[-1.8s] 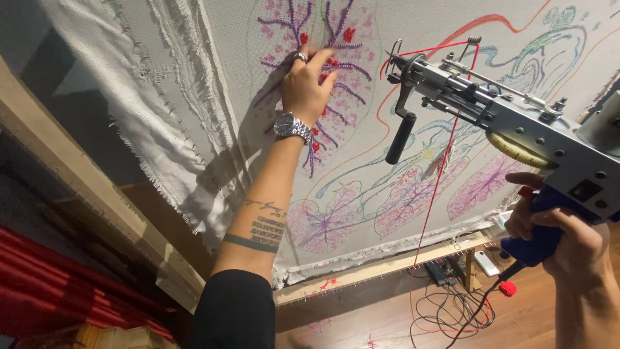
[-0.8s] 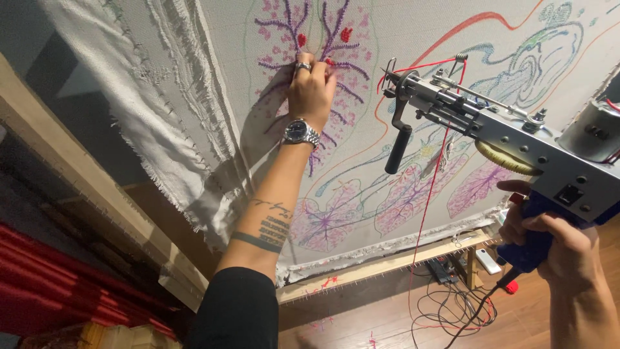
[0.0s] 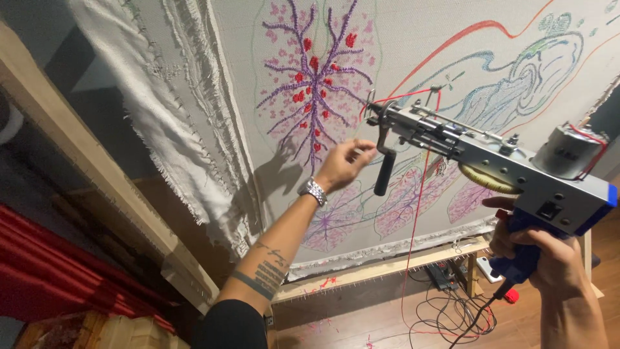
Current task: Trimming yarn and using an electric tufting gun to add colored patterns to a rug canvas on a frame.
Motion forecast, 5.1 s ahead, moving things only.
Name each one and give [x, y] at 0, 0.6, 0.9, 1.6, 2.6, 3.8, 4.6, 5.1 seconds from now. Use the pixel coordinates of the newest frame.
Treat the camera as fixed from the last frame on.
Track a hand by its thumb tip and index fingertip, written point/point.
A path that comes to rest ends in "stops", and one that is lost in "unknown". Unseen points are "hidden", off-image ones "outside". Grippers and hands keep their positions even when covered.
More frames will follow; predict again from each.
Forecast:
silver and blue electric tufting gun: [499, 167] [468, 190] [466, 194] [469, 197] [470, 197] [472, 189] [464, 196] [463, 205]
red yarn strand: [422, 189] [389, 210] [391, 213] [389, 221] [388, 221] [385, 228] stops
left hand: [373, 152]/[373, 148] [393, 202]/[395, 199] [393, 200]/[397, 195] [395, 210]/[398, 208] [392, 203]/[397, 199] [384, 216]/[387, 202] [382, 216]/[389, 212] [388, 215]/[392, 215]
right hand: [520, 240]/[493, 204] [506, 251]/[485, 220] [505, 254]/[473, 224] [513, 257]/[486, 225] [510, 257]/[479, 225] [513, 244]/[470, 233] [502, 250]/[473, 241] [501, 259]/[476, 240]

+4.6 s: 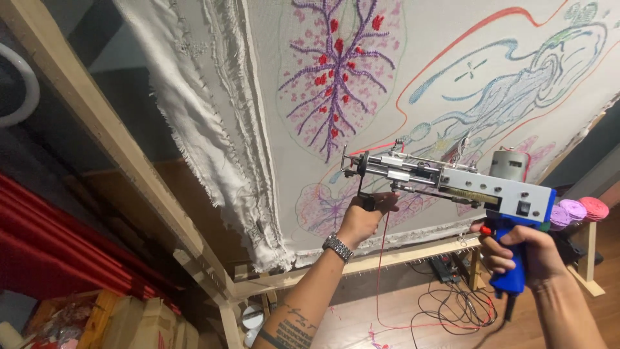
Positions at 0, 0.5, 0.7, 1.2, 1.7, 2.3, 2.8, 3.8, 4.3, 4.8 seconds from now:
silver and blue electric tufting gun: [475, 186] [473, 195] [473, 193] [476, 185] [483, 189] [451, 191] [409, 182] [400, 195] [388, 179] [404, 176]
red yarn strand: [387, 221] [390, 219] [390, 219] [391, 219] [392, 223] [378, 225] [392, 232] [441, 284] [466, 311] [357, 222]
left hand: [391, 203]/[398, 200] [398, 201]/[401, 202] [397, 202]/[401, 200] [390, 207]/[402, 201] [402, 206]/[402, 211] [381, 197]/[389, 195] [357, 177]/[354, 189] [359, 194]/[359, 200] [345, 187]/[350, 187] [346, 190]/[352, 190]
right hand: [508, 240]/[480, 231] [507, 249]/[483, 230] [509, 251]/[482, 228] [512, 243]/[478, 221] [515, 245]/[484, 224] [534, 242]/[507, 208] [427, 297]/[433, 300] unknown

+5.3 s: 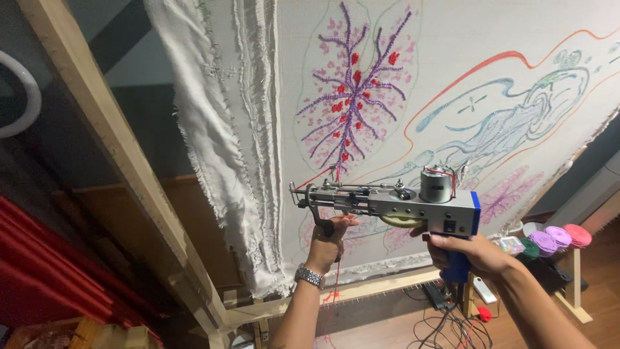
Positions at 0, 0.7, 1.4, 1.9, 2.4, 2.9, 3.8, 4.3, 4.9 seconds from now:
silver and blue electric tufting gun: [407, 208] [422, 206] [468, 167] [519, 111] [510, 102] [495, 93] [470, 96] [469, 89] [469, 84]
red yarn strand: [339, 262] [348, 251] [374, 211] [423, 159] [415, 147] [414, 144] [408, 137] [409, 132] [406, 126]
left hand: [345, 219]/[349, 219] [362, 216]/[365, 208] [392, 170]/[392, 160] [423, 119]/[424, 113] [421, 112]/[419, 112] [414, 108]/[414, 104] [397, 97]/[377, 93] [403, 91]/[403, 90] [404, 87]/[403, 84]
right hand: [432, 237]/[428, 246] [451, 248]/[431, 236] [484, 228]/[475, 203] [517, 183]/[509, 162] [505, 173]/[496, 153] [488, 163]/[484, 144] [449, 143]/[445, 140] [454, 149]/[450, 133] [452, 144]/[449, 130]

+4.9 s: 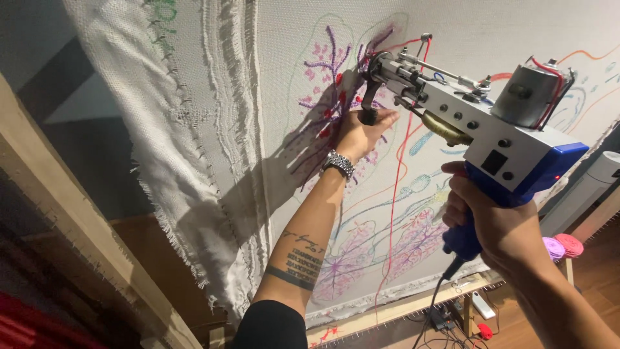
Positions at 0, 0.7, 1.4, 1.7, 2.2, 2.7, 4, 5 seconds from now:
silver and blue electric tufting gun: [463, 116] [464, 112] [493, 103] [516, 122] [563, 118] [554, 130] [464, 127] [474, 122]
red yarn strand: [401, 160] [400, 154] [408, 159] [415, 169] [428, 175] [426, 184] [399, 177] [402, 170]
left hand: [395, 121]/[393, 117] [396, 111]/[399, 105] [406, 112]/[407, 108] [414, 134]/[429, 124] [447, 127]/[451, 127] [443, 152]/[440, 152] [416, 131]/[412, 127] [406, 121]/[400, 117]
right hand: [456, 185]/[449, 170] [476, 170]/[468, 150] [486, 175]/[474, 158] [526, 194]/[501, 172] [566, 205]/[538, 176] [569, 215]/[538, 189] [470, 207]/[463, 181] [467, 200]/[464, 182]

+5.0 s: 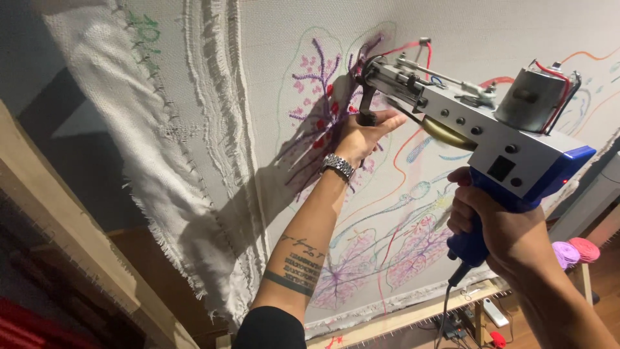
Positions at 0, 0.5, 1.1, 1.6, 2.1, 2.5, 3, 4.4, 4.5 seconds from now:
silver and blue electric tufting gun: [465, 121] [506, 126] [539, 120] [548, 143] [521, 179] [507, 207] [468, 256] [448, 273] [445, 275]
red yarn strand: [399, 170] [405, 175] [415, 165] [457, 180] [431, 200] [419, 230] [392, 273] [375, 296] [373, 298]
left hand: [401, 123]/[396, 119] [415, 137]/[428, 127] [430, 121]/[436, 122] [381, 96]/[371, 78] [355, 97]/[354, 55] [360, 135]/[356, 124] [398, 241]/[387, 228] [387, 270]/[387, 266] [385, 270]/[386, 268]
right hand: [459, 197]/[455, 179] [510, 210]/[493, 177] [538, 205]/[517, 174] [544, 227]/[520, 193] [531, 254]/[507, 223] [520, 279]/[497, 245] [491, 321]/[472, 289] [465, 335]/[445, 302] [459, 335]/[442, 303]

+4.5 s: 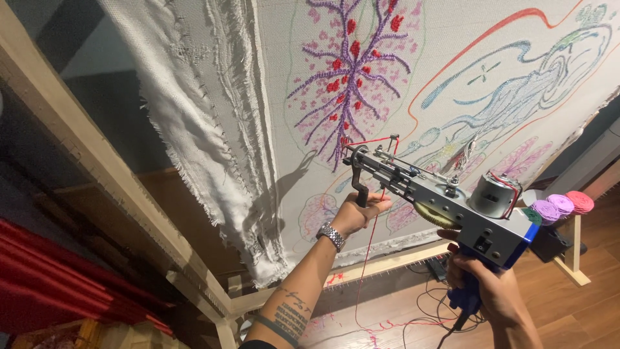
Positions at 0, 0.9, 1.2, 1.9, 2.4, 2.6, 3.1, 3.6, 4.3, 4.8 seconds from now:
silver and blue electric tufting gun: [449, 208] [445, 195] [441, 192] [458, 167] [488, 115] [493, 98] [480, 91] [470, 87] [446, 71] [448, 64]
red yarn strand: [374, 230] [372, 215] [373, 212] [376, 202] [391, 159] [394, 151] [388, 147] [388, 144] [373, 125] [381, 119]
left hand: [388, 204]/[389, 203] [376, 185]/[379, 181] [376, 181]/[379, 177] [386, 160]/[387, 160] [403, 121]/[400, 121] [406, 108]/[402, 111] [400, 104]/[396, 105] [398, 101]/[396, 102] [390, 84]/[390, 82] [394, 74]/[394, 72]
right hand: [457, 260]/[442, 233] [452, 251]/[441, 223] [450, 253]/[439, 222] [466, 233]/[454, 202] [494, 194]/[479, 162] [498, 183]/[484, 150] [487, 174]/[473, 142] [478, 170]/[466, 138] [458, 152]/[445, 126] [460, 139]/[452, 118]

